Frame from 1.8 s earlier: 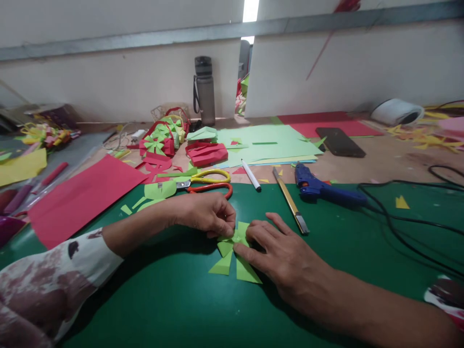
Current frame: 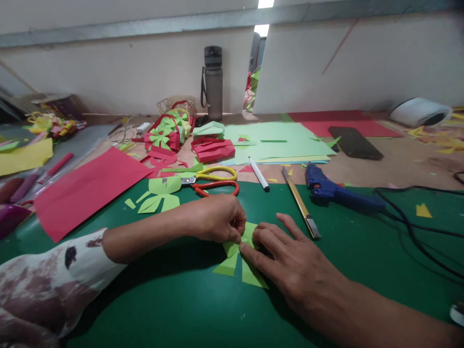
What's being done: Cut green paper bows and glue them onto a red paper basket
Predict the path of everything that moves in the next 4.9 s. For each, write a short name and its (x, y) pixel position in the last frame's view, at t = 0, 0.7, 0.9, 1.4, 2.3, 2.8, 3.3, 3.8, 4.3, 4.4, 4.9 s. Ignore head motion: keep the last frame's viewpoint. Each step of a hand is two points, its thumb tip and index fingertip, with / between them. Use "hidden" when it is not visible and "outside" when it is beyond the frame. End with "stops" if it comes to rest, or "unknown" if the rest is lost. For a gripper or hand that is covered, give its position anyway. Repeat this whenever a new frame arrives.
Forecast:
blue hot glue gun: (331, 190) (331, 190) (331, 190) (331, 190) (329, 188) (350, 231) (316, 269) (310, 268) (313, 268) (313, 272) (311, 269)
left hand: (237, 240)/(234, 243) (229, 309)/(239, 253) (232, 302)/(240, 251) (233, 301)/(239, 251) (234, 315)/(230, 264) (232, 313)/(230, 265) (231, 311)/(232, 264) stops
right hand: (260, 257)/(241, 253) (258, 264)/(241, 254) (260, 263)/(240, 252) (269, 255)/(239, 245) (339, 193)/(331, 179) (336, 259)/(329, 247) (320, 308)/(307, 304) (313, 302)/(306, 300) (312, 308)/(303, 293) (308, 308)/(294, 278) (310, 309)/(293, 277)

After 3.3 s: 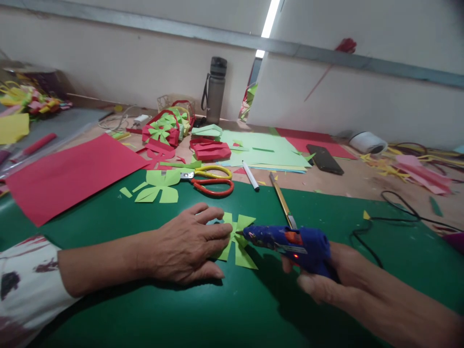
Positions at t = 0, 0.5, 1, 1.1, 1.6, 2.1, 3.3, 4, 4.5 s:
blue hot glue gun: (297, 247) (292, 248) (293, 249) (293, 252) (292, 250) (295, 250) (294, 251) (294, 252) (329, 240)
right hand: (299, 274)/(288, 276) (293, 272)/(287, 274) (292, 277)/(284, 271) (290, 277)/(277, 261) (291, 278)/(277, 260) (290, 277)/(276, 249) (291, 275)/(278, 252) (290, 277)/(274, 252) (325, 250)/(308, 215)

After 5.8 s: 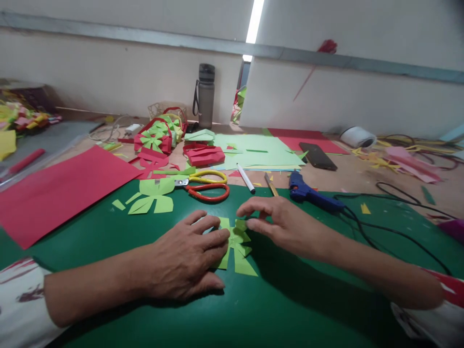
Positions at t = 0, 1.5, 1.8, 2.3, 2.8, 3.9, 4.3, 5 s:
right hand: (248, 221)/(237, 220) (242, 240)/(246, 249) (242, 241)/(251, 254) (242, 240)/(251, 252) (241, 240)/(252, 252) (250, 236)/(242, 243) (247, 241)/(238, 242) (248, 247)/(239, 249)

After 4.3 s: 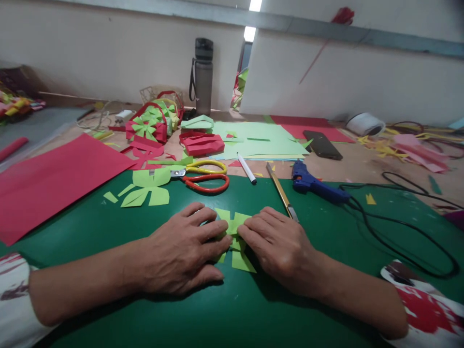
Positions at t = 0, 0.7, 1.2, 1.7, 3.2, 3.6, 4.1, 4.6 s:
left hand: (228, 279)/(229, 248) (229, 277)/(228, 249) (228, 277)/(231, 248) (228, 278)/(232, 246) (225, 260)/(228, 246) (231, 273)/(228, 248) (231, 278)/(232, 247) (230, 281)/(227, 249)
right hand: (248, 235)/(239, 235) (249, 241)/(239, 242) (244, 242)/(237, 241) (244, 244)/(236, 239) (247, 245)/(239, 242) (250, 239)/(235, 238) (252, 225)/(250, 234) (243, 232)/(248, 242)

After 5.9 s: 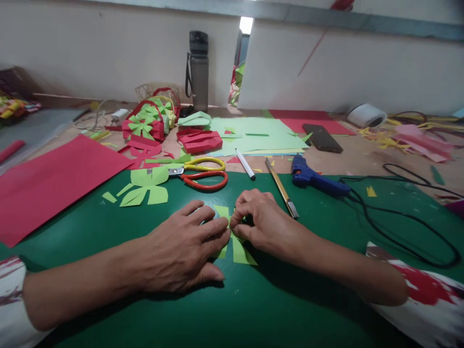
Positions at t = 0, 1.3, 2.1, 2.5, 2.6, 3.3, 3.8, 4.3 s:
left hand: (230, 283)/(232, 240) (233, 306)/(226, 264) (236, 317)/(226, 262) (236, 321)/(224, 263) (236, 320)/(224, 263) (236, 314)/(224, 260) (236, 310)/(226, 265) (236, 306)/(229, 264)
right hand: (238, 226)/(235, 235) (237, 227)/(236, 221) (237, 214)/(235, 218) (241, 219)/(235, 224) (241, 220)/(233, 224) (238, 218)/(235, 227) (239, 220)/(234, 229) (241, 222)/(232, 234)

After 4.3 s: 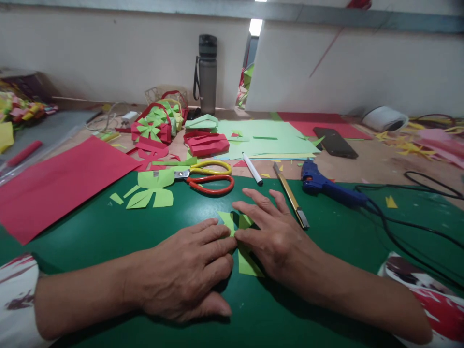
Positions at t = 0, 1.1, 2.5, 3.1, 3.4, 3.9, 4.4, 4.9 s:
left hand: (241, 324)/(233, 275) (242, 318)/(226, 269) (246, 323)/(232, 270) (211, 218)/(205, 228) (210, 202)/(198, 220) (206, 198)/(209, 204) (207, 201)/(210, 201) (210, 207)/(211, 206)
right hand: (248, 231)/(237, 242) (271, 239)/(235, 236) (266, 215)/(245, 205) (262, 230)/(240, 208) (266, 212)/(249, 193) (248, 205)/(228, 185) (246, 212)/(225, 186) (249, 223)/(221, 196)

